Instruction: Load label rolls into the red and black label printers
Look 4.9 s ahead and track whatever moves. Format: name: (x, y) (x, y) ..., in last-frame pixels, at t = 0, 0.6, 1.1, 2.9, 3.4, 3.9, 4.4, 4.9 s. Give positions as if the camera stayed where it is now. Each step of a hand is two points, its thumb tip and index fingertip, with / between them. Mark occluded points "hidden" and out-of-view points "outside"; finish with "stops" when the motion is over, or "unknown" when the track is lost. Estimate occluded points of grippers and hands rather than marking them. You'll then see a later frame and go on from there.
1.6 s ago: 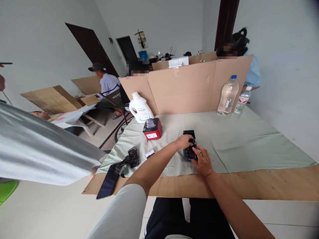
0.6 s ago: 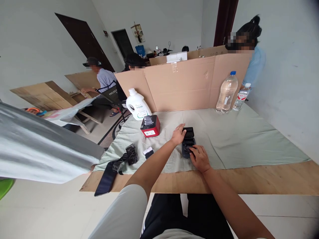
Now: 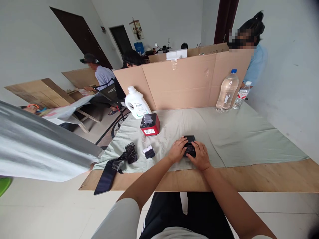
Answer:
black label printer: (189, 147) (189, 147) (189, 142) (224, 123) stops
red label printer with black lid: (150, 125) (150, 125) (150, 125) (166, 123) (189, 143) stops
left hand: (186, 147)/(189, 142) (186, 148)/(188, 142) (180, 146)/(181, 139) (162, 126)/(158, 121) (182, 146)/(179, 139) (180, 144)/(182, 136) (179, 146)/(183, 138) (180, 143)/(179, 130)
right hand: (188, 153)/(191, 143) (187, 154)/(192, 143) (186, 147)/(195, 135) (170, 129)/(171, 123) (191, 152)/(197, 140) unknown

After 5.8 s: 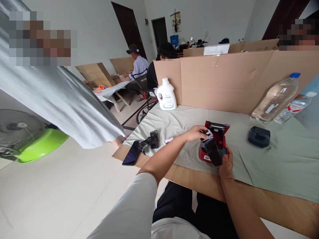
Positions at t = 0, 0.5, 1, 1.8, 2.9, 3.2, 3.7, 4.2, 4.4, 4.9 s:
red label printer with black lid: (213, 146) (213, 146) (212, 145) (214, 144) (214, 144) (214, 146) (214, 145) (213, 145) (214, 145) (183, 116)
black label roll with short strip: (209, 139) (168, 139) stops
black label roll with crinkled strip: (154, 139) (155, 140) (156, 140) (217, 144) (215, 146) (215, 147) hidden hidden hidden hidden
left hand: (207, 137)/(209, 134) (169, 138)/(169, 134) (157, 138)/(158, 133) (214, 143)/(218, 140) (212, 125)/(214, 120) (211, 135)/(213, 131) (209, 148)/(211, 143) (207, 146)/(209, 141) (204, 143)/(204, 138) (177, 113)/(177, 110)
right hand: (225, 155)/(226, 146) (225, 155)/(226, 146) (224, 154)/(225, 145) (215, 157)/(217, 151) (216, 157)/(216, 154) (216, 158)/(216, 155) (212, 156)/(224, 147) (214, 155)/(224, 146) (216, 156)/(226, 147) (184, 116)/(187, 113)

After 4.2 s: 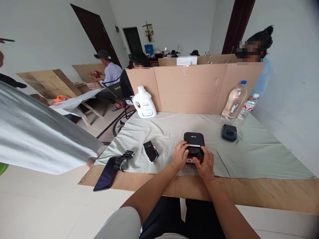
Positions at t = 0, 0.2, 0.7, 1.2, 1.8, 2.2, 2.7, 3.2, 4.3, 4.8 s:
black label printer: (229, 133) (229, 133) (229, 133) (229, 133) (229, 133) (197, 146) (192, 153) stops
red label printer with black lid: (194, 147) (195, 147) (163, 123) (154, 125) stops
left hand: (188, 150)/(189, 144) (186, 147)/(185, 142) (157, 121)/(157, 117) (146, 125)/(142, 123) (197, 179)/(202, 168) (188, 162)/(192, 156) (185, 154)/(187, 148) (186, 152)/(187, 143) (186, 151)/(188, 141) (186, 146)/(190, 144)
right hand: (195, 157)/(203, 147) (197, 157)/(204, 147) (164, 123)/(167, 120) (164, 129)/(168, 123) (222, 135)/(234, 129) (194, 152)/(203, 142) (186, 161)/(193, 150) (189, 162)/(192, 153) (188, 161)/(193, 152) (188, 162)/(196, 148)

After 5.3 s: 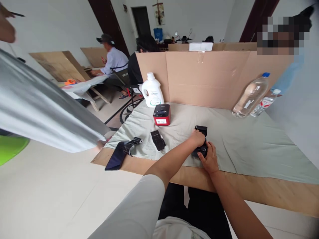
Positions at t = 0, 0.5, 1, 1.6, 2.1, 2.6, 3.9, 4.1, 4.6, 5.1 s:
black label roll with white-edged strip: (196, 142) (194, 145) (144, 156) (144, 152) stops
black label roll with short strip: (158, 139) (158, 139) (158, 139) (157, 137) (192, 148) (203, 141) (202, 143) (201, 145) hidden hidden
left hand: (203, 143)/(203, 142) (192, 140)/(193, 136) (154, 145)/(153, 142) (154, 139)/(155, 136) (191, 148)/(194, 145) (201, 144)/(205, 140) (198, 131)/(201, 125) (199, 134)/(201, 130) (199, 146)/(201, 141) (190, 142)/(195, 138)
right hand: (198, 152)/(206, 142) (196, 154)/(206, 142) (195, 154)/(204, 142) (196, 153)/(204, 142) (197, 151)/(207, 141) (206, 152)/(208, 143) (203, 153)/(202, 155) (203, 152)/(203, 155) (201, 149)/(204, 142) (196, 150)/(203, 141)

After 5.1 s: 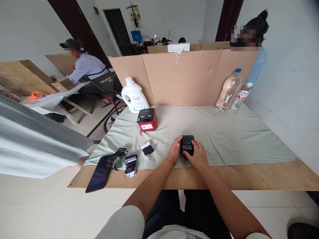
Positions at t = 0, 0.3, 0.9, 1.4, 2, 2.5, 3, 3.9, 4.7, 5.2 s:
black label printer: (187, 146) (187, 143) (224, 121) (225, 123) stops
red label printer with black lid: (147, 120) (147, 120) (147, 120) (147, 120) (160, 120) (187, 139) stops
black label roll with crinkled strip: hidden hidden hidden hidden hidden hidden hidden hidden (186, 140) (158, 140)
left hand: (178, 143)/(183, 138) (169, 139)/(175, 139) (180, 142)/(181, 144) (144, 121)/(144, 120) (153, 123)/(151, 118) (179, 141)/(175, 135) (178, 140)/(175, 132) (177, 141)/(178, 127) (190, 138)/(190, 136) (158, 136)/(164, 132)
right hand: (184, 150)/(191, 140) (181, 150)/(189, 137) (219, 124)/(228, 118) (174, 126)/(176, 116) (164, 130)/(165, 119) (193, 151)/(195, 138) (194, 138)/(189, 139) (191, 145)/(199, 135) (196, 144)/(195, 137) (197, 144)/(195, 137)

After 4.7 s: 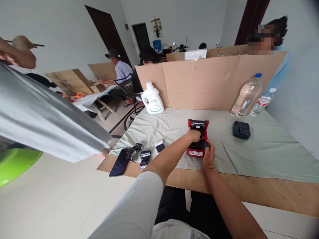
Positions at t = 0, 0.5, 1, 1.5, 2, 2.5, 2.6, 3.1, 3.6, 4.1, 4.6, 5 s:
red label printer with black lid: (197, 140) (198, 140) (198, 140) (197, 140) (198, 139) (198, 138) (198, 138) (197, 139) (198, 141) (198, 140) (197, 140) (183, 126)
black label roll with crinkled strip: (197, 143) (172, 139) (147, 149) (148, 146) stops
black label roll with long curled strip: (136, 149) (135, 151) (133, 153) (131, 155) (193, 141) (196, 142) (196, 142) (196, 142) (197, 145) hidden hidden hidden
left hand: (201, 141)/(202, 139) (172, 135)/(177, 132) (147, 145)/(151, 141) (131, 152)/(136, 148) (193, 142)/(197, 139) (195, 140)/(196, 139) (196, 141)/(197, 137) (197, 134)/(202, 136) (194, 133)/(196, 127) (192, 147)/(194, 139) (192, 146)/(191, 137) (178, 128)/(175, 122)
right hand: (208, 148)/(207, 141) (208, 148)/(207, 141) (208, 148)/(207, 140) (207, 148)/(207, 141) (195, 150)/(207, 141) (201, 151)/(199, 147) (201, 151)/(199, 147) (200, 152)/(198, 147) (201, 153)/(200, 148) (194, 150)/(206, 140) (194, 150)/(206, 141) (182, 134)/(190, 124)

